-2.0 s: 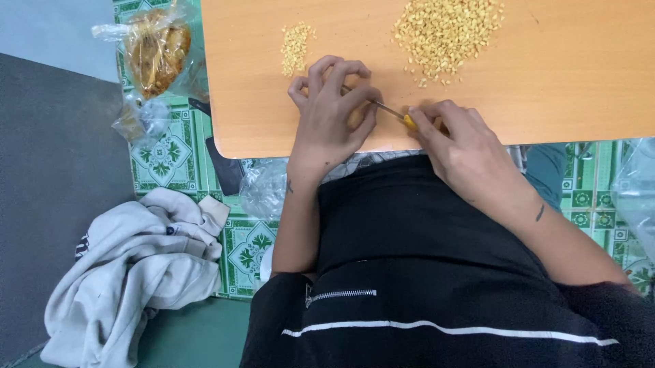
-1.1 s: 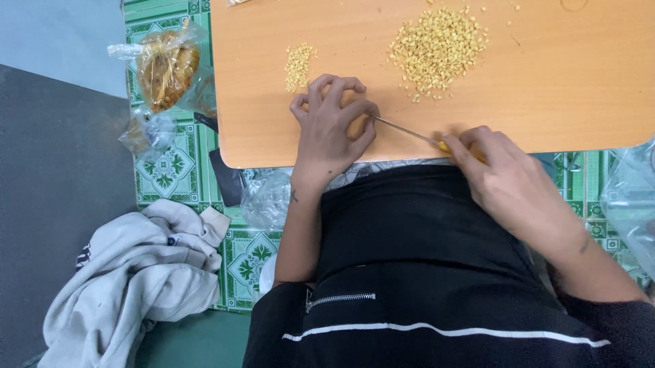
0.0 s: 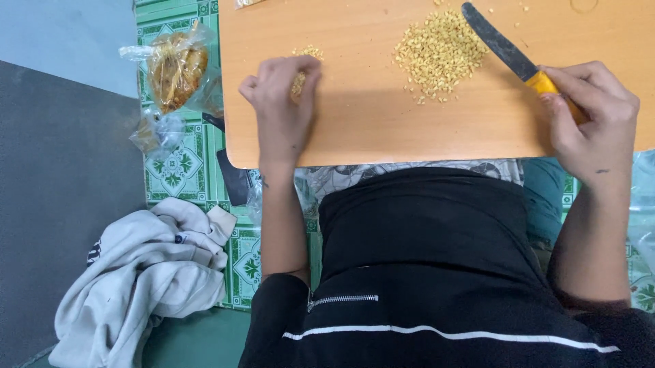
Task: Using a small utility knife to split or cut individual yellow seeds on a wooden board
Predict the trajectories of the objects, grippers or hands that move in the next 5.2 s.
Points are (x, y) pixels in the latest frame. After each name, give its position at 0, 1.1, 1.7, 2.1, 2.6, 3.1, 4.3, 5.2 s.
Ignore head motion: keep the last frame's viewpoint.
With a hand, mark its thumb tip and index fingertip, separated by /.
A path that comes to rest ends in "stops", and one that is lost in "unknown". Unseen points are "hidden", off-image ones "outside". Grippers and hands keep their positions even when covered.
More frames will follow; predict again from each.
yellow-handled utility knife: (525, 70) (545, 57) (554, 45) stops
left hand: (324, 70)/(320, 60) (193, 186)/(184, 188) (288, 143)/(281, 146) (337, 103)/(334, 106) (405, 99)/(406, 105) (418, 40)/(415, 39) (421, 25)/(419, 29) (395, 104)/(393, 97)
right hand: (553, 96)/(545, 71) (563, 77)/(566, 51) (567, 71)/(571, 43) (567, 74)/(571, 40) stops

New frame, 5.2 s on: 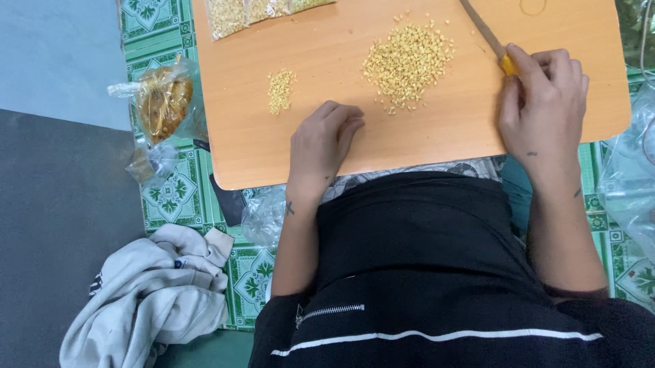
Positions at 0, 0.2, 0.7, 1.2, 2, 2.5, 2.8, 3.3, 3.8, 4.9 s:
yellow-handled utility knife: (500, 52) (500, 53) (499, 53) (501, 52) (502, 55) (495, 57) (492, 57) (391, 125) (363, 135) (355, 132)
left hand: (358, 122)/(355, 116) (344, 126)/(343, 103) (331, 122)/(332, 109) (332, 124)/(331, 114) (352, 144)/(353, 125) (356, 146)/(356, 137) (352, 145)/(354, 133) (310, 136)/(307, 116) (319, 135)/(321, 129) (321, 135)/(324, 135)
right hand: (517, 78)/(512, 47) (515, 77)/(512, 48) (516, 76)/(513, 47) (515, 76)/(512, 46) (519, 76)/(525, 40) (515, 79)/(513, 52) (512, 80)/(506, 55) (419, 135)/(407, 119) (391, 143)/(381, 128) (382, 138)/(374, 127)

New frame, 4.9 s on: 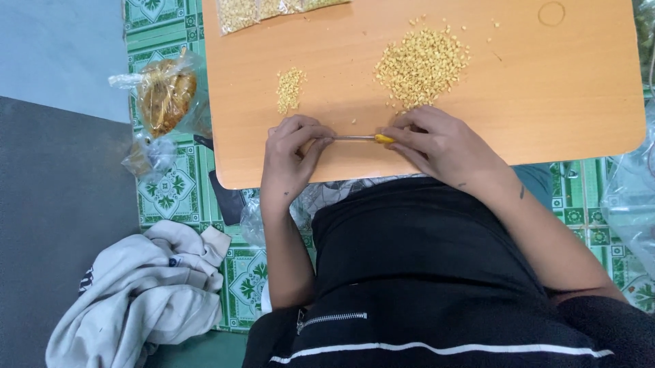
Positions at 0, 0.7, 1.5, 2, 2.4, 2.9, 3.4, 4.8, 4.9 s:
left hand: (331, 138)/(334, 139) (330, 139)/(333, 140) (330, 138)/(334, 138) (330, 137)/(334, 137) (330, 137)/(334, 137) (330, 137)/(333, 137) (329, 134)/(325, 122) (336, 137)/(334, 123) (341, 138)/(342, 129)

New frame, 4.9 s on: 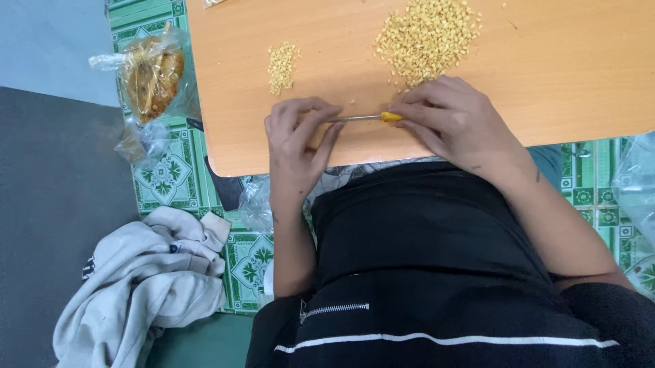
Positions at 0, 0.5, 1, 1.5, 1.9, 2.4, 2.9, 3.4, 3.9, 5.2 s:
left hand: (340, 120)/(340, 111) (337, 121)/(339, 121) (337, 122)/(339, 122) (337, 123)/(339, 123) (337, 122)/(339, 125) (360, 131)/(356, 114) (368, 133)/(370, 118) (368, 131)/(372, 117) (354, 119)/(361, 112) (357, 123)/(356, 118)

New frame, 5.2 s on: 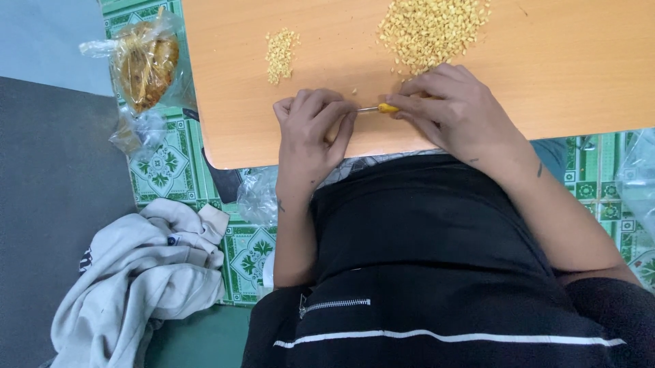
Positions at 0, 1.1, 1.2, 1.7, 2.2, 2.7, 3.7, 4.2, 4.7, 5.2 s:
yellow-handled utility knife: (370, 108) (414, 104) (454, 101) (426, 99) (382, 108) (377, 108) (376, 108) (376, 108) (376, 107) (385, 107)
left hand: (356, 115)/(355, 110) (375, 115)/(374, 106) (375, 116)/(375, 109) (357, 129)/(361, 103) (355, 117)/(355, 107) (351, 116)/(352, 107) (349, 115)/(351, 107) (347, 114)/(350, 107) (355, 115)/(353, 106) (379, 111)/(378, 106)
right hand: (397, 113)/(388, 99) (443, 109)/(437, 92) (486, 103)/(483, 90) (453, 97)/(452, 86) (406, 115)/(400, 96) (400, 114)/(392, 96) (399, 112)/(392, 97) (397, 114)/(391, 96) (399, 111)/(392, 96) (413, 112)/(402, 94)

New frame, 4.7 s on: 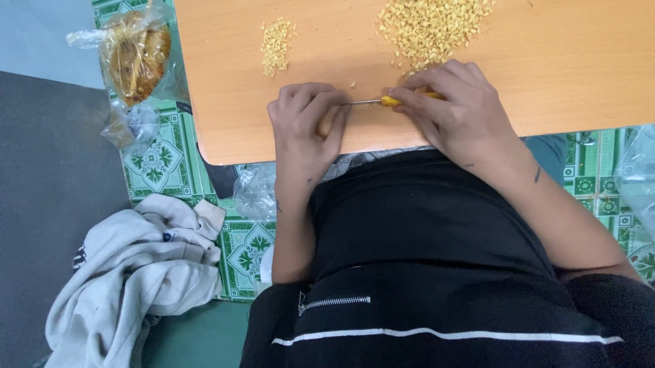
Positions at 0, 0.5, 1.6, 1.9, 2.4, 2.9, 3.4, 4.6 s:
yellow-handled utility knife: (374, 101) (383, 101) (536, 24) (521, 29) (508, 33) (505, 35) (504, 41) (419, 100)
single yellow seed: (352, 84) (352, 84) (352, 84) (352, 84) (352, 84) (352, 87) (365, 105) (367, 112)
left hand: (352, 110)/(349, 100) (376, 106)/(375, 101) (371, 106)/(366, 109) (322, 73)/(317, 71) (278, 48)/(273, 47) (348, 93)/(349, 91) (368, 110)/(362, 111) (365, 123)/(352, 62)
right hand: (397, 106)/(390, 90) (411, 107)/(400, 88) (565, 40)/(565, 19) (554, 40)/(555, 18) (547, 40)/(545, 18) (544, 42)/(543, 20) (540, 47)/(541, 27) (444, 104)/(439, 90)

